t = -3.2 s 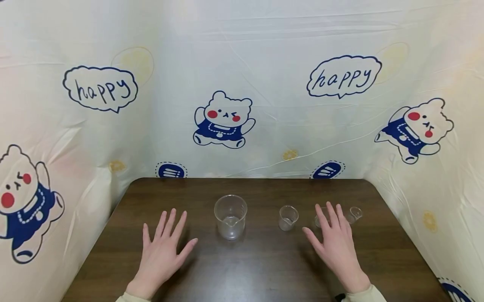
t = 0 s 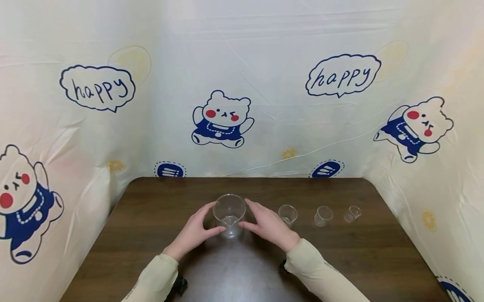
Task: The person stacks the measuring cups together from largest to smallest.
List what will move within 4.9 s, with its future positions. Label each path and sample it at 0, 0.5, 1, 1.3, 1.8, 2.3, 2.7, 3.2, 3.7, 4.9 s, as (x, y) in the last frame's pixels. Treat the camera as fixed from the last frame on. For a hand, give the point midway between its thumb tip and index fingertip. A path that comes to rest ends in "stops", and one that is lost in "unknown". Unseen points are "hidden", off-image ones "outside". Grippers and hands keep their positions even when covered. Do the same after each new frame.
large clear measuring cup: (230, 216) (229, 216) (230, 216) (231, 218) (237, 224) (245, 232) (249, 238) (251, 242) (250, 245) (250, 246)
left hand: (215, 215) (217, 215) (217, 216) (219, 217) (225, 223) (232, 232) (237, 238) (237, 244) (237, 248) (243, 246)
right hand: (235, 212) (230, 212) (231, 213) (233, 215) (239, 220) (247, 230) (251, 237) (252, 244) stops

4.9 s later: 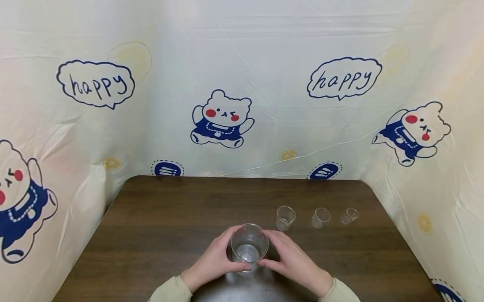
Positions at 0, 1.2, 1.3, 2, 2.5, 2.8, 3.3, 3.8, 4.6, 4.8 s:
right hand: (251, 248) (272, 233) (274, 231) (279, 212) (278, 213) (278, 214) stops

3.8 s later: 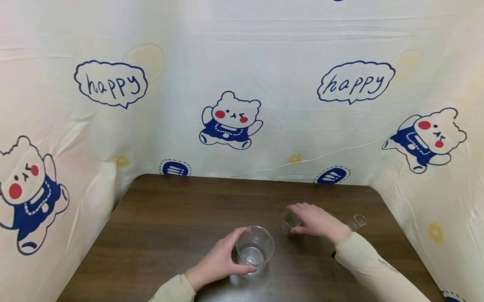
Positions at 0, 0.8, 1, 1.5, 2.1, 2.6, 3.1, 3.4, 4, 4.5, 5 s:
medium clear measuring cup: (290, 221) (291, 222) (291, 221) (291, 222) (293, 223) (294, 223) (295, 226) (296, 227) stops

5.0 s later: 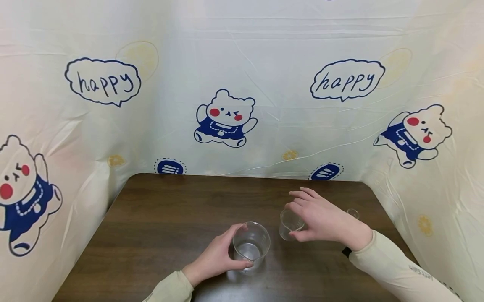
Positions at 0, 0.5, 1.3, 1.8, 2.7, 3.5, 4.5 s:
medium clear measuring cup: (291, 225) (288, 225) (274, 225) (263, 226) (255, 233) (252, 238) (250, 241)
right hand: (282, 221) (278, 222) (265, 222) (254, 225) (246, 234) (242, 238) (239, 243)

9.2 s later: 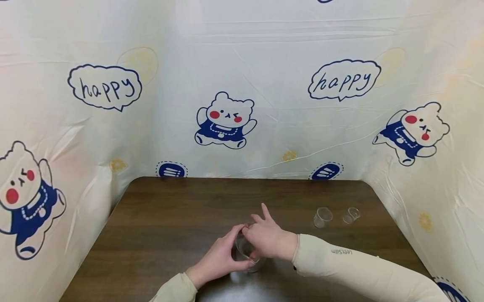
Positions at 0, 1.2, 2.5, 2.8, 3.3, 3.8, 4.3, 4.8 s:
right hand: (241, 248) (244, 239) (274, 226) (281, 224) (296, 220) (309, 216) (314, 214) (316, 215)

